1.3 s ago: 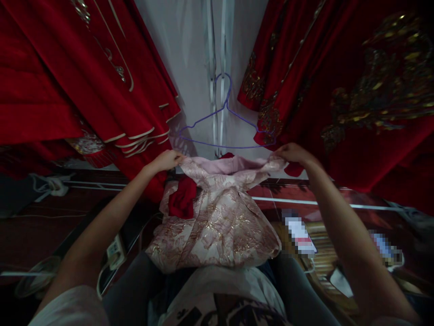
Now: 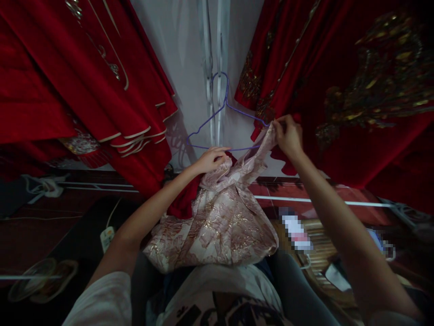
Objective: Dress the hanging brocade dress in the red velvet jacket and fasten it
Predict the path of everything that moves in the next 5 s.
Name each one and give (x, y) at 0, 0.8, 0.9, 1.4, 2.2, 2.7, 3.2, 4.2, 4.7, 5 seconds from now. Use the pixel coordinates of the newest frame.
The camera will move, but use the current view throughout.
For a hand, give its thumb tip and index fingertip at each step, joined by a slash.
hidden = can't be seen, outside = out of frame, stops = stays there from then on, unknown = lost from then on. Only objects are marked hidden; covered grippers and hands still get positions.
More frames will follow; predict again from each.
pink and gold brocade dress: (218, 216) (211, 207) (210, 208) (212, 210) (214, 211) (213, 209) (211, 218) stops
red velvet jacket: (184, 199) (184, 199) (184, 199) (184, 189) (181, 160) (195, 154) (188, 152) (214, 145) stops
left hand: (226, 158)/(228, 161) (177, 143)/(179, 147) (180, 138)/(184, 141) unknown
right hand: (274, 123)/(272, 122) (264, 119)/(263, 118) (265, 119)/(263, 118) (265, 119)/(264, 119) (268, 119)/(267, 121) (242, 128)/(248, 135) (219, 150)/(223, 153) (271, 140)/(272, 133) (263, 128)/(269, 121) (265, 113)/(270, 124)

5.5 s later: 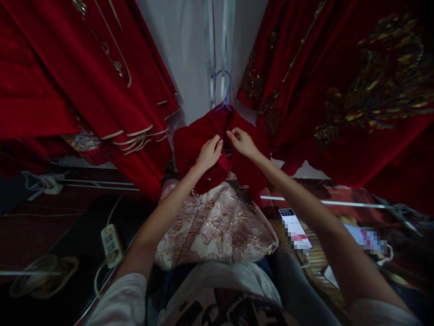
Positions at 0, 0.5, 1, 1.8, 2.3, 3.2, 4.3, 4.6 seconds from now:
left hand: (221, 140)/(220, 144) (213, 151)/(214, 145) (217, 156)/(215, 154) (220, 156)/(221, 154) (220, 153)/(221, 156) (230, 176)/(229, 176) (205, 164)/(202, 160) (203, 162)/(202, 159)
right hand: (228, 130)/(233, 137) (223, 149)/(220, 145) (219, 153)/(221, 148) (222, 152)/(222, 148) (222, 151)/(223, 145) (238, 157)/(242, 151) (210, 161)/(210, 156) (208, 160)/(208, 156)

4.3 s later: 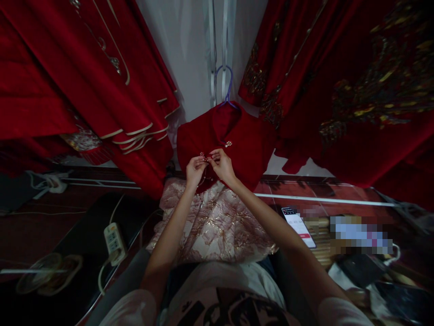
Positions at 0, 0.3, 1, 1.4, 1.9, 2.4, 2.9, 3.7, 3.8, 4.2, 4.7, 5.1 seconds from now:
left hand: (206, 163)/(203, 159) (204, 161)/(203, 158) (207, 185)/(207, 179) (215, 185)/(214, 177) (211, 183)/(210, 180) (210, 184)/(209, 181) (211, 181)/(210, 180) (212, 183)/(211, 181) (212, 183)/(211, 181) (213, 182)/(210, 182) (210, 163)/(211, 162) (203, 158)/(205, 156)
right hand: (211, 159)/(211, 155) (209, 159)/(209, 155) (222, 175)/(220, 172) (223, 182)/(222, 178) (219, 182)/(219, 180) (214, 181)/(213, 179) (215, 178)/(213, 177) (221, 184)/(218, 177) (220, 185)/(217, 178) (217, 186)/(216, 181) (222, 182)/(226, 182) (223, 181)/(227, 181)

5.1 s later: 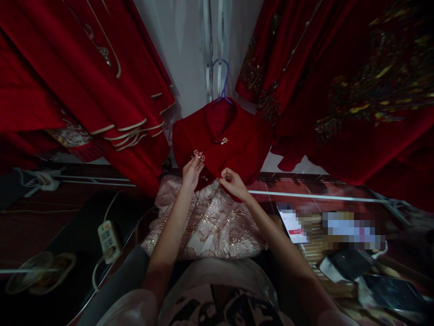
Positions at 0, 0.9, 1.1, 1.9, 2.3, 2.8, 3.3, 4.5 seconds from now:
pink and gold brocade dress: (212, 217) (212, 217) (212, 217) (212, 217) (212, 217) (212, 217) (212, 217) (216, 208)
red velvet jacket: (220, 147) (220, 148) (221, 147) (221, 147) (222, 147) (224, 147) (221, 147) (180, 189)
left hand: (198, 155)/(201, 154) (201, 150)/(207, 154) (198, 155)/(205, 155) (203, 157)/(205, 157) (227, 147)/(225, 142) (213, 132)/(216, 129) (195, 134)/(191, 115) (187, 188)/(186, 165)
right hand: (218, 179)/(223, 179) (219, 179)/(226, 181) (221, 178)/(229, 179) (219, 180)/(225, 181) (231, 186)/(238, 186) (230, 183)/(231, 183) (219, 128)/(235, 127) (272, 122)/(271, 120)

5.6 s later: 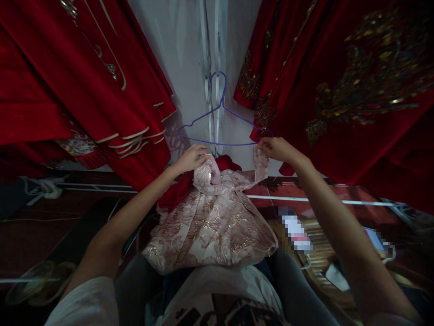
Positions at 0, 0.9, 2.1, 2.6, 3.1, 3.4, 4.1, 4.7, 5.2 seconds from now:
pink and gold brocade dress: (216, 217) (216, 217) (214, 211) (213, 211) (214, 212) (213, 212) (219, 208) (207, 213) (207, 213)
red velvet jacket: (176, 193) (176, 193) (176, 193) (175, 191) (171, 181) (169, 173) (202, 150) (192, 145) (201, 141)
left hand: (208, 157)/(209, 158) (220, 159)/(220, 160) (187, 133)/(189, 133) (185, 179)/(182, 176) unknown
right hand: (261, 147)/(257, 149) (284, 129)/(281, 130) (261, 122)/(261, 125) (260, 121)/(262, 126) (260, 122)/(263, 127) (259, 122)/(262, 127) (259, 125)/(259, 132) (221, 143)/(223, 144) (225, 135)/(228, 132)

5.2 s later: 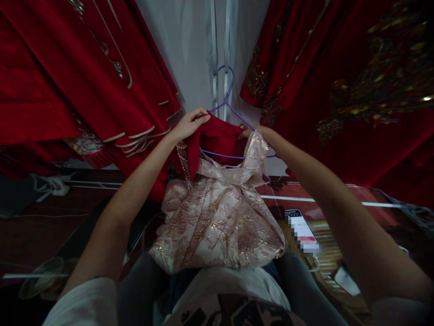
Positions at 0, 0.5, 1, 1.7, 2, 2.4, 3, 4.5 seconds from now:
red velvet jacket: (210, 141) (228, 139) (229, 139) (227, 151) stops
purple wire hanger: (226, 111) (231, 111) (231, 111) (230, 103) stops
left hand: (210, 117)/(208, 120) (217, 123)/(215, 126) (217, 130)/(213, 129) (220, 146)/(224, 146) (225, 155)/(226, 147) (225, 160)/(220, 149) (226, 155)/(225, 151) (224, 162)/(230, 160)
right hand: (233, 135)/(235, 131) (295, 123)/(290, 115) (279, 127)/(279, 129) (237, 138)/(237, 137) (225, 155)/(228, 146) (228, 152)/(232, 150) (228, 153)/(232, 150) (228, 160)/(232, 159)

